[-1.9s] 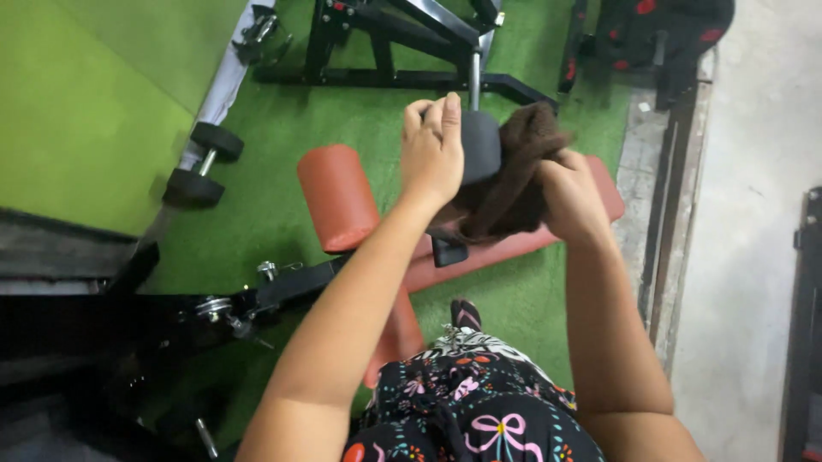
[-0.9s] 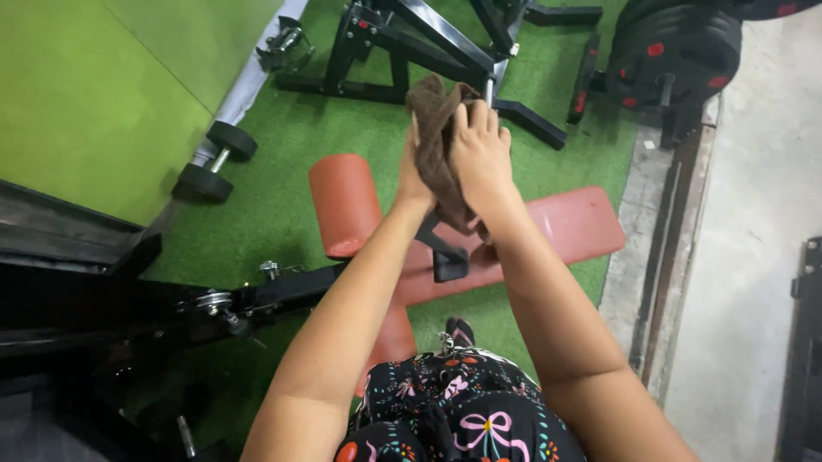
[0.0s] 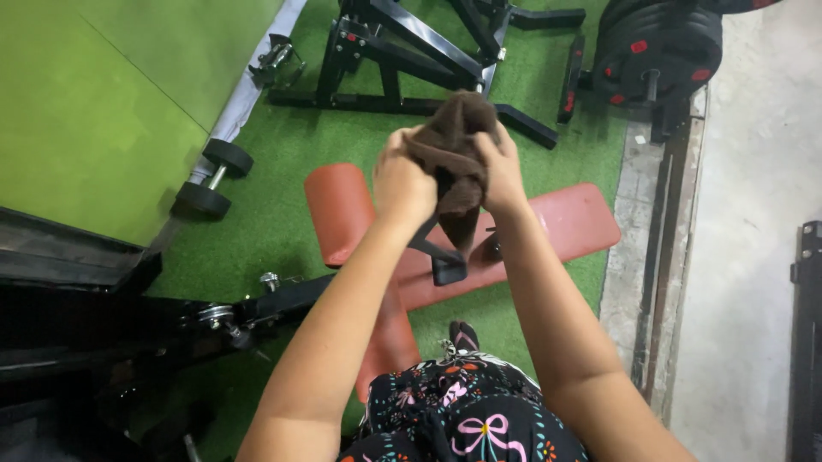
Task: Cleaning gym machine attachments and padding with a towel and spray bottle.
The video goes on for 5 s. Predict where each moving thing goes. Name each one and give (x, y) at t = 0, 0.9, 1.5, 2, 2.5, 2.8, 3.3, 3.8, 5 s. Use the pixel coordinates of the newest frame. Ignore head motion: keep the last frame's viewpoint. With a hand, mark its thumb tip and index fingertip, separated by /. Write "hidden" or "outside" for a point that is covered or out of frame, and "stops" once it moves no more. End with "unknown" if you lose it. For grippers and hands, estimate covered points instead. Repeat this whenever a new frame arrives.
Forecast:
brown towel: (457, 160) (437, 269) (452, 234) (474, 207) (461, 221) (412, 239) (439, 307) (509, 212) (434, 160)
long black pulldown bar with paddle grips: (439, 199) (461, 196) (482, 209) (480, 213) (451, 253) (399, 264) (410, 256) (420, 249) (420, 250)
left hand: (423, 161)/(425, 130) (485, 152)/(456, 124) (407, 194)/(409, 179) (384, 256)/(439, 267) (299, 216)/(314, 233) (297, 214)/(303, 233) (427, 241)/(427, 233) (430, 239)/(433, 231) (410, 190)/(402, 167)
right hand: (476, 138)/(470, 129) (427, 243)/(429, 217) (458, 222)/(463, 195) (549, 169)/(502, 150) (546, 196)/(507, 218) (448, 221)/(412, 210) (435, 257)/(418, 265) (548, 184)/(513, 180) (421, 154)/(424, 165)

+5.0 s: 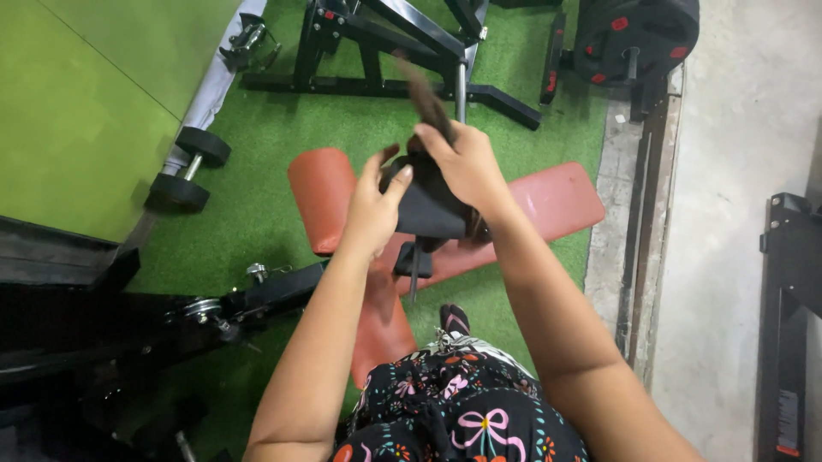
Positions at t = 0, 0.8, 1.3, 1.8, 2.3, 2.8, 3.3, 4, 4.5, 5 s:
brown towel: (434, 135) (443, 167) (441, 208) (439, 147) (456, 157) (498, 182) (442, 226) (401, 220) (415, 228) (410, 242)
long black pulldown bar with paddle grips: (421, 228) (429, 240) (426, 241) (422, 233) (423, 218) (416, 213) (409, 192) (400, 190) (415, 210) (409, 214)
left hand: (410, 167)/(400, 144) (430, 164)/(437, 146) (396, 145)/(418, 149) (362, 127)/(409, 112) (415, 127)/(427, 110) (391, 152)/(389, 108) (394, 126)/(380, 111) (386, 126)/(371, 111) (410, 138)/(392, 116) (403, 143)/(388, 124)
right hand: (421, 129)/(423, 141) (438, 194)/(453, 144) (420, 156)/(444, 108) (411, 198)/(414, 172) (481, 196)/(451, 169) (531, 179)/(505, 165) (396, 234)/(397, 192) (403, 231)/(405, 187) (435, 160)/(415, 163) (404, 233)/(393, 244)

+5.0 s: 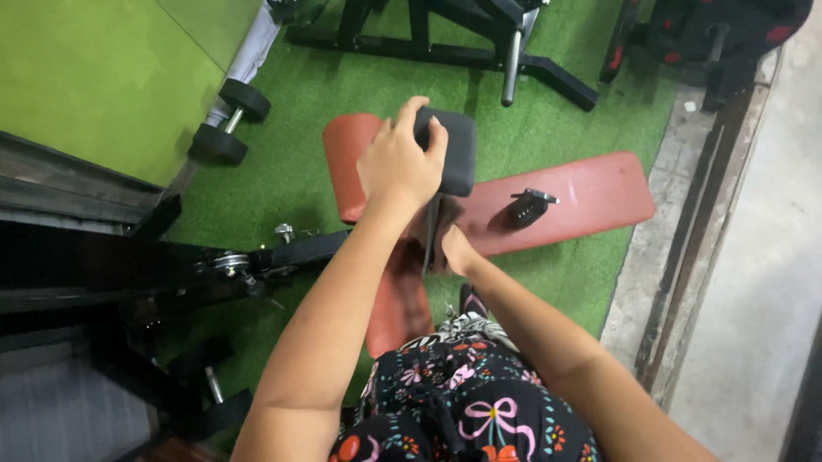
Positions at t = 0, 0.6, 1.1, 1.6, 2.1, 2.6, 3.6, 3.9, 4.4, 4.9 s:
brown towel: (434, 228) (494, 202) (465, 167) (482, 205) (477, 186) (420, 156) (343, 185) stops
long black pulldown bar with paddle grips: (434, 203) (431, 211) (424, 232) (416, 237) (423, 244) (418, 234) (436, 198) (435, 218) (429, 271) (415, 378)
left hand: (436, 125)/(422, 102) (433, 124)/(423, 107) (439, 152)/(441, 123) (420, 161)/(420, 136) (401, 178)/(408, 155) (373, 186)/(382, 164) (382, 140)/(388, 125) (386, 168)/(383, 150) (381, 232)/(387, 217) (361, 363)/(363, 344)
right hand: (430, 216)/(418, 226) (515, 162)/(495, 162) (434, 159)/(447, 131) (465, 128)/(466, 132) (473, 134)/(463, 148) (418, 118)/(409, 122) (473, 92)/(417, 131) (448, 142)/(422, 160) (431, 201)/(414, 215) (416, 330)/(417, 321)

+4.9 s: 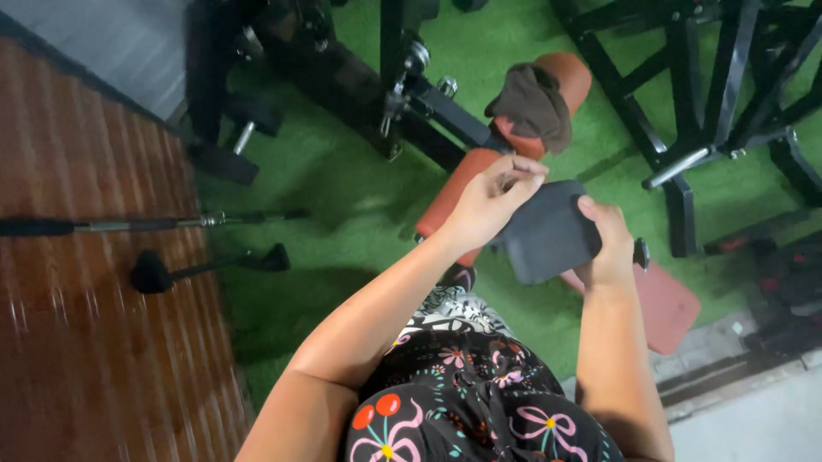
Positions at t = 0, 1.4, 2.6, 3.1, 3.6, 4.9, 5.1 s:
long black pulldown bar with paddle grips: (529, 240) (408, 304) (237, 332) (241, 313) (221, 305) (184, 312) (184, 312)
left hand: (537, 183)/(544, 176) (375, 296)/(388, 303) (215, 361)/(234, 358) (236, 330)/(241, 334) (211, 325)/(217, 327) (174, 327)/(172, 335) (212, 316)/(206, 334)
right hand: (588, 204)/(581, 205) (428, 297)/(417, 296) (209, 329)/(218, 332) (231, 299)/(233, 301) (211, 293)/(206, 299) (177, 300)/(162, 295) (205, 289)/(197, 288)

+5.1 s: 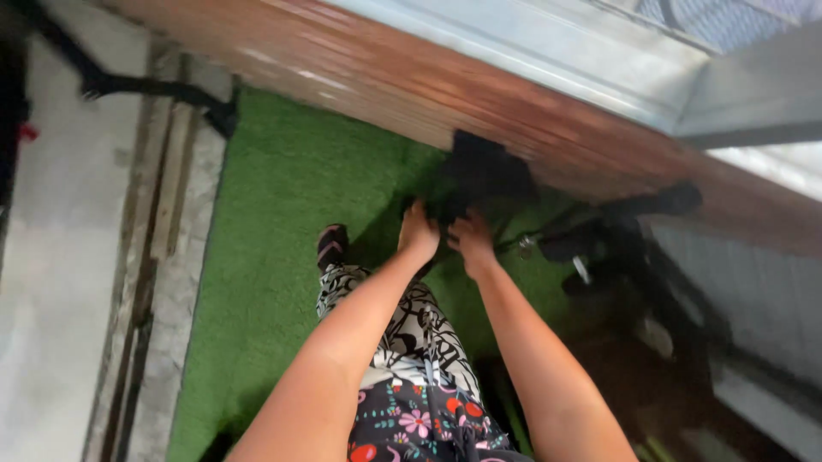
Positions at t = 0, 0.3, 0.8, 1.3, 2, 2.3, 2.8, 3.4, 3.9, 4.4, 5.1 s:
angled black pulldown bar with paddle grips: (92, 80) (92, 80) (92, 80) (92, 80) (92, 80) (92, 80) outside (61, 84) (131, 187) (135, 313) (252, 424)
left hand: (430, 219)/(418, 197) (391, 249)/(384, 226) (286, 245)/(288, 222) (91, 255)/(85, 234) outside outside outside outside outside/(8, 269) outside/(38, 448) outside
right hand: (459, 226)/(468, 209) (406, 254)/(403, 239) (288, 248)/(290, 234) (121, 244)/(120, 229) outside outside outside outside outside/(31, 227) (10, 418)/(44, 405) outside

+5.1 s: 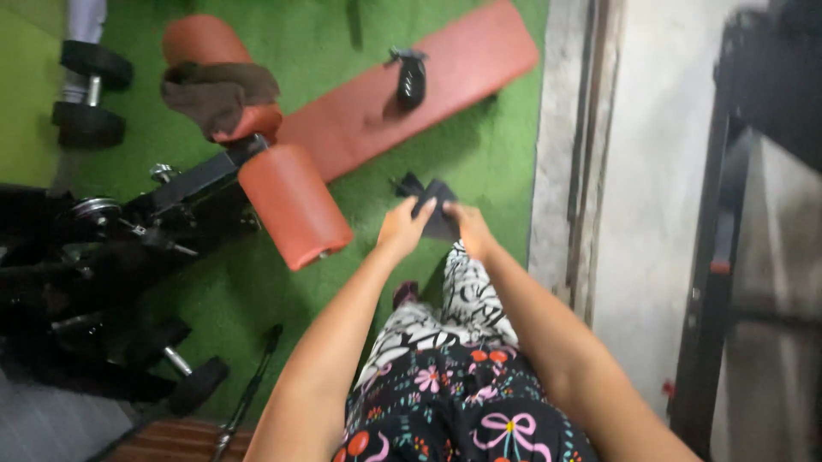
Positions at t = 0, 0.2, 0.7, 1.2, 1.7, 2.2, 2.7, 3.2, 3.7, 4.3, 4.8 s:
brown towel: (216, 94) (216, 94) (216, 94) (216, 94) (216, 94) (216, 94) (266, 100) (379, 129) (407, 124) (504, 112) (427, 139)
angled black pulldown bar with paddle grips: (430, 208) (442, 211) (480, 244) (468, 246) (411, 197) (352, 152) (352, 154) (380, 160) (414, 162) (438, 166) (416, 172)
left hand: (432, 199)/(416, 196) (443, 196)/(426, 201) (494, 227)/(473, 218) (487, 226)/(470, 222) (398, 173)/(406, 178) (292, 131)/(286, 118) (306, 103)/(308, 98) (373, 146)/(380, 131) (419, 145)/(412, 122) (431, 144)/(426, 138) (412, 143)/(424, 143)
right hand: (449, 206)/(440, 214) (453, 209)/(442, 221) (495, 244)/(495, 232) (468, 243)/(492, 216) (405, 206)/(407, 166) (344, 168)/(335, 138) (341, 169)/(347, 101) (379, 169)/(394, 119) (430, 153)/(426, 120) (547, 97)/(543, 90) (419, 164)/(425, 135)

